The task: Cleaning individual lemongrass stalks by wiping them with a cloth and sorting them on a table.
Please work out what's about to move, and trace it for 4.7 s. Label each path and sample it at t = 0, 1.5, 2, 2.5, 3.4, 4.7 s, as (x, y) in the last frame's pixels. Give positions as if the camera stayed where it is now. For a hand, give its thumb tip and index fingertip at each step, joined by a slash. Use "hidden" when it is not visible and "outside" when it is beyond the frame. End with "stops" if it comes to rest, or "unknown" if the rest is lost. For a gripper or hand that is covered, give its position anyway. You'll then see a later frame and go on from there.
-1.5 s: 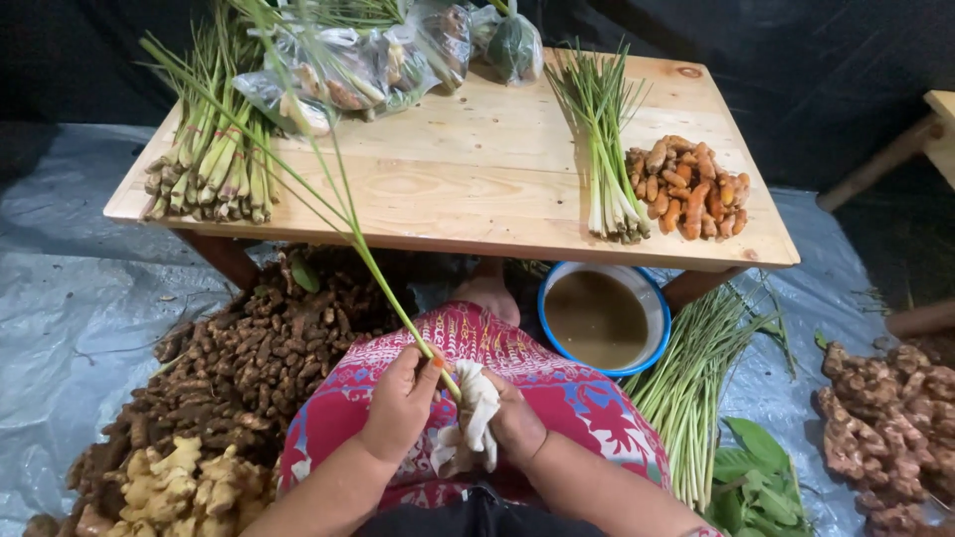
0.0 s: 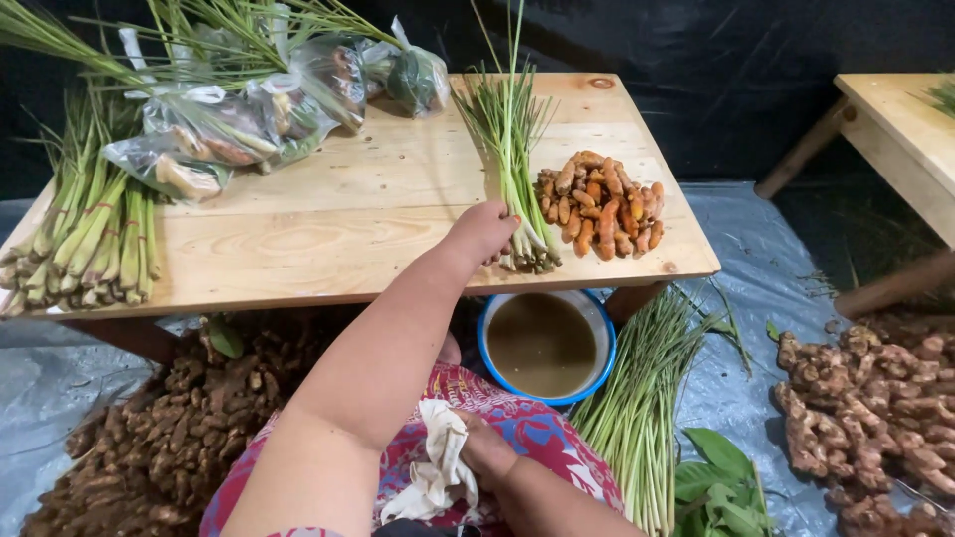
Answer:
white cloth: (436, 462) (443, 460) (446, 458) (528, 440) (637, 439) hidden
left hand: (513, 221)/(509, 233) (519, 279)/(513, 235) (514, 298)/(510, 253) (390, 422)/(398, 399) (398, 454)/(408, 441) (399, 458)/(410, 445)
right hand: (441, 430)/(426, 426) (446, 417)/(432, 422) (449, 418)/(439, 423) (546, 395)/(540, 383) (629, 458)/(646, 454) (677, 500)/(675, 496)

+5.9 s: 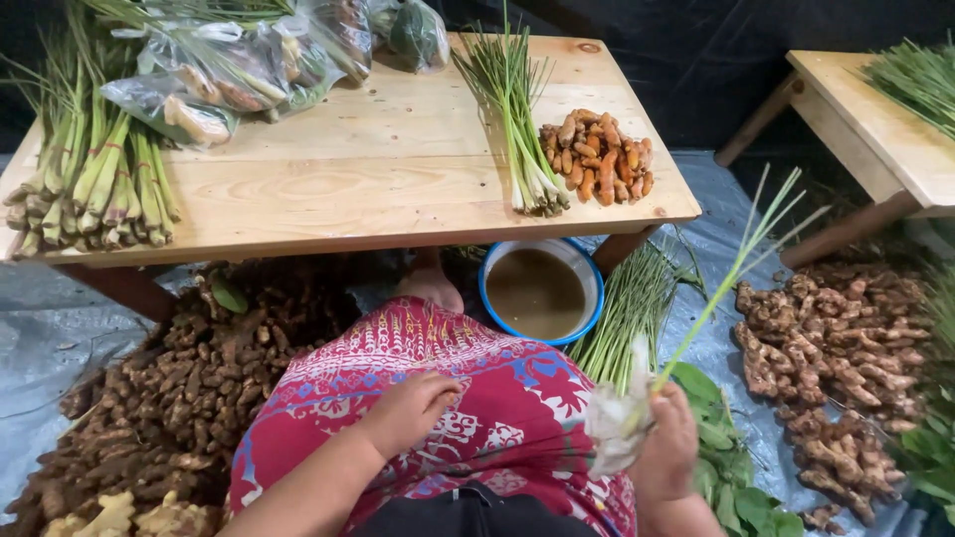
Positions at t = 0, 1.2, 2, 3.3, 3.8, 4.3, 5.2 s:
white cloth: (616, 415) (442, 355) (552, 311) (455, 372) (489, 343) (484, 348) (408, 406)
slender lemongrass stalk: (712, 306) (477, 325) (374, 337) (449, 376) (439, 395) (400, 337) (439, 313)
left hand: (450, 396)/(459, 388) (425, 411)/(433, 428) (346, 428)/(362, 439) (380, 464)/(381, 485) (356, 491)/(355, 513) (364, 424)/(378, 444) (398, 430)/(414, 422)
right hand: (653, 396)/(643, 394) (457, 355)/(446, 339) (557, 311)/(566, 280) (487, 347)/(476, 322) (519, 318)/(509, 295) (514, 333)/(488, 311) (415, 397)/(404, 387)

